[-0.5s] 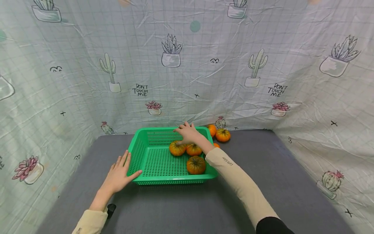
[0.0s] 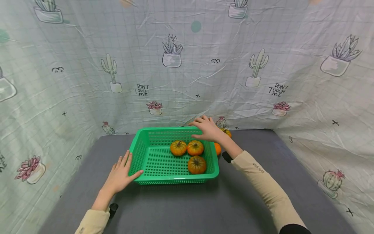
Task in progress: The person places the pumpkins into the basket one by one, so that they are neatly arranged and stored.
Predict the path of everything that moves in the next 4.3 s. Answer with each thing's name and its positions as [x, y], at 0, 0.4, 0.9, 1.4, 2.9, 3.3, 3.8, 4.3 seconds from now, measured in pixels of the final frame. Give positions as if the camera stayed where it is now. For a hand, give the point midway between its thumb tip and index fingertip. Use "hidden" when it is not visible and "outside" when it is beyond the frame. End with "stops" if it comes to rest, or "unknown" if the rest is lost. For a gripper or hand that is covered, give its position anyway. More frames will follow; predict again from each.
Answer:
small orange pumpkin: [217, 150] [217, 150] [217, 150] [217, 150] [221, 150] [229, 151] [226, 152] [222, 150]
right hand: [188, 133] [209, 140] [220, 145] [216, 151] [221, 152] [228, 152] [223, 152] [219, 148]

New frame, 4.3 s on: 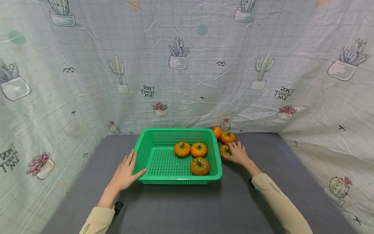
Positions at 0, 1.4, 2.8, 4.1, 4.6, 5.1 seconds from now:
small orange pumpkin: [226, 152] [226, 152] [227, 150] [204, 153] [191, 154] [181, 151]
right hand: [222, 150] [223, 150] [222, 149] [198, 152] [185, 155] [176, 151]

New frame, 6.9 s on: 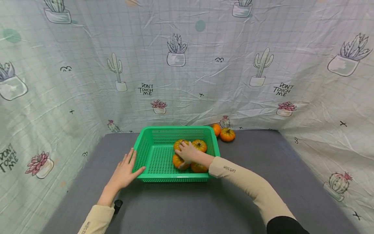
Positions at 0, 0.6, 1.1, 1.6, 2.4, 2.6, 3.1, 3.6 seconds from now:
right hand: [175, 161] [175, 161] [173, 158] [173, 149] [199, 143] [205, 143] [216, 139] [225, 134]

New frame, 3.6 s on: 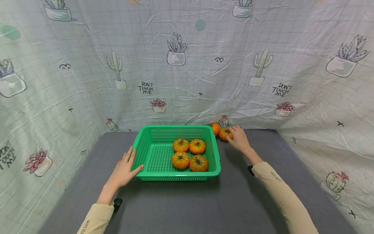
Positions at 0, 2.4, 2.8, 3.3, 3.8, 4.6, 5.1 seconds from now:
small orange pumpkin: [226, 135] [225, 134] [227, 135] [227, 137] [228, 138] [229, 142] [230, 141]
right hand: [224, 133] [225, 133] [226, 135] [226, 136] [226, 137] [227, 140] [226, 141]

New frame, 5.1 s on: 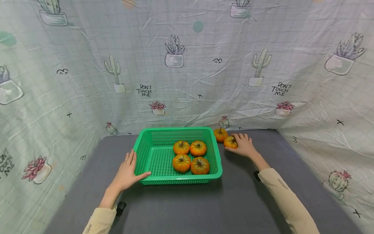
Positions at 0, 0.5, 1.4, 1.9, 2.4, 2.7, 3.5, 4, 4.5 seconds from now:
small orange pumpkin: [231, 142] [225, 140] [197, 134] [186, 130] [176, 130] [173, 130] [167, 139] [164, 143] [163, 146]
right hand: [227, 142] [221, 139] [192, 133] [180, 128] [171, 127] [168, 128] [161, 137] [158, 142] [157, 146]

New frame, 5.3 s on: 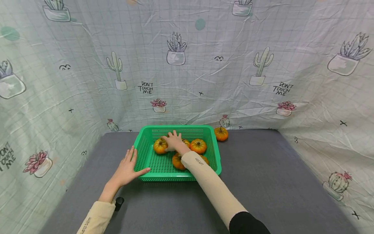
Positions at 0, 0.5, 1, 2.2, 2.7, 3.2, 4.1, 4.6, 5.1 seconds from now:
right hand: [160, 144] [158, 143] [157, 140] [205, 130] [220, 132] [225, 130] [219, 129] [218, 131] [219, 133]

